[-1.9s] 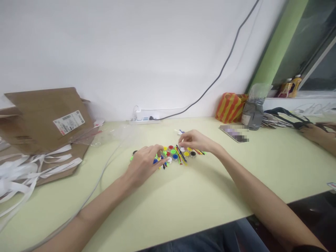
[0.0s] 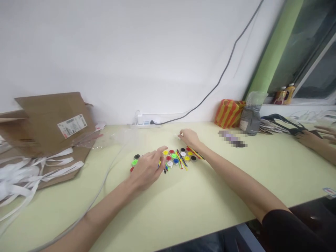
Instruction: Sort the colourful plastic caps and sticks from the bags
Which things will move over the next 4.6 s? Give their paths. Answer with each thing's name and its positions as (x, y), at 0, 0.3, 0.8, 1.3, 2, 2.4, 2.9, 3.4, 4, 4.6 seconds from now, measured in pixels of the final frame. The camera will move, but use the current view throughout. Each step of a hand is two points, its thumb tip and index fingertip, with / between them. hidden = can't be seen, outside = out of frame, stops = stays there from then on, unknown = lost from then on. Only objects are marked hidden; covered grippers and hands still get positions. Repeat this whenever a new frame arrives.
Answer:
white plastic stick: (180, 135) (162, 137) (172, 156) (197, 143) (194, 150) (198, 154) stops
white plastic cap: (171, 139) (166, 140) (168, 162) (165, 158) (166, 160) (167, 161) (207, 149) (201, 148) stops
blue plastic stick: (185, 138) (185, 138) (185, 138) (185, 138) (185, 138) (185, 138) (185, 138) (185, 138) (185, 138) (169, 147)
blue plastic cap: (184, 137) (184, 137) (184, 137) (184, 137) (184, 137) (184, 137) (184, 137) (184, 137) (184, 137) (169, 147)
left hand: (163, 159)/(168, 150) (162, 155)/(160, 143) (172, 164)/(168, 165) (167, 160)/(167, 158) (171, 164)/(166, 160) (172, 167)/(164, 164) (165, 160)/(171, 147) (165, 162)/(173, 149) (165, 162)/(173, 150) (166, 158)/(167, 143)
right hand: (180, 136)/(181, 136) (165, 139)/(166, 140) (169, 161)/(173, 161) (192, 140)/(196, 144) (186, 147)/(189, 151) (167, 164)/(166, 165) (208, 149)/(208, 149) (202, 149)/(201, 148) (193, 137)/(190, 135) (170, 146)/(167, 143)

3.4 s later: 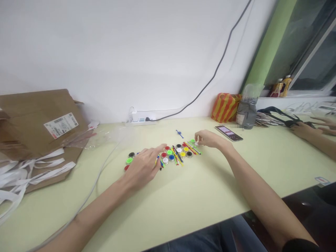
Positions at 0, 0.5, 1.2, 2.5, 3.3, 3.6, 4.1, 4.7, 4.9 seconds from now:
blue plastic stick: (180, 134) (180, 134) (163, 144) (160, 161) (162, 149) (161, 150) (163, 151) (193, 139) (195, 147)
blue plastic cap: (180, 133) (180, 133) (162, 143) (158, 158) (161, 153) (158, 155) (161, 158) (158, 155) (159, 155)
left hand: (159, 159)/(167, 146) (159, 159)/(167, 147) (160, 155)/(161, 140) (159, 161)/(155, 161) (159, 158)/(159, 156) (160, 158)/(159, 157) (163, 161)/(161, 164) (160, 158)/(159, 157) (162, 159)/(163, 155)
right hand: (198, 145)/(197, 143) (189, 132)/(186, 131) (164, 142)/(161, 140) (159, 157)/(159, 158) (159, 159)/(160, 155) (159, 154)/(164, 154) (163, 154)/(166, 157) (189, 137)/(192, 141) (189, 142)/(194, 146)

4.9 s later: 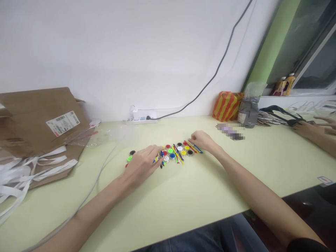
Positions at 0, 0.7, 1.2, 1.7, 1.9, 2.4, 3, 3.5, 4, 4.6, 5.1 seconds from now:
blue plastic cap: (159, 153) (162, 152) (164, 151) (206, 147) (202, 145) stops
left hand: (162, 157)/(163, 153) (164, 159)/(157, 161) (165, 160)/(163, 158) (161, 156)/(168, 154) (160, 156)/(167, 154) (159, 157)/(168, 155) (150, 151)/(158, 150) (139, 146)/(145, 150) (117, 144)/(123, 138) (115, 149)/(125, 133) (119, 150)/(126, 147)
right hand: (190, 140)/(195, 144) (171, 146)/(171, 150) (165, 150)/(164, 150) (209, 146)/(207, 146) (207, 146)/(203, 145) (202, 136)/(197, 136) (203, 139)/(198, 139) (204, 134)/(200, 134) (201, 130)/(196, 126) (202, 136)/(198, 135) (197, 139)/(191, 137)

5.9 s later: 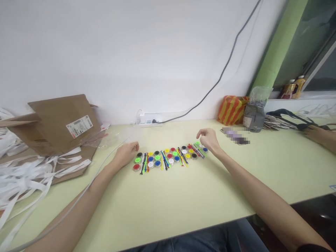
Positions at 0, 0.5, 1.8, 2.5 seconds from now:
left hand: (133, 150)/(137, 151) (134, 150)/(138, 151) (128, 146)/(134, 144) (139, 147)/(142, 141)

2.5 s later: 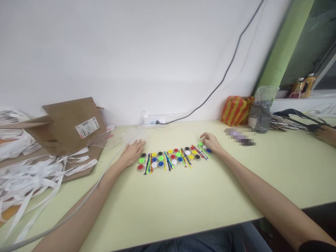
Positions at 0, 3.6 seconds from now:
right hand: (207, 143)/(200, 139) (153, 166)/(150, 168)

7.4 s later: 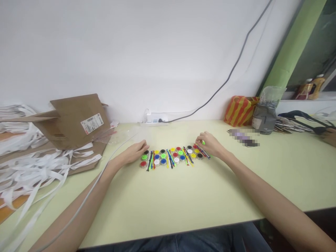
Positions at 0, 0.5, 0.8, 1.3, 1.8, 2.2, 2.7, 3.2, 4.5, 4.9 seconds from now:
black plastic stick: (150, 160) (150, 160) (150, 160) (148, 157) (145, 151) (179, 124) (167, 145) (167, 150) stops
black plastic cap: (146, 152) (146, 153) (146, 152) (145, 149) (143, 145) (153, 146) (169, 148) stops
left hand: (149, 147)/(145, 150) (149, 148)/(143, 153) (148, 149)/(143, 154) (145, 150)/(144, 153) (144, 144)/(144, 146) (152, 136)/(149, 135) (175, 152)/(172, 148) stops
right hand: (197, 142)/(197, 145) (165, 152)/(162, 147) (151, 157)/(150, 159) (150, 159)/(150, 161) (145, 148)/(146, 150) (178, 127)/(176, 128) (173, 144)/(173, 146) (172, 149)/(172, 150) (170, 150)/(173, 150) (173, 145)/(174, 145)

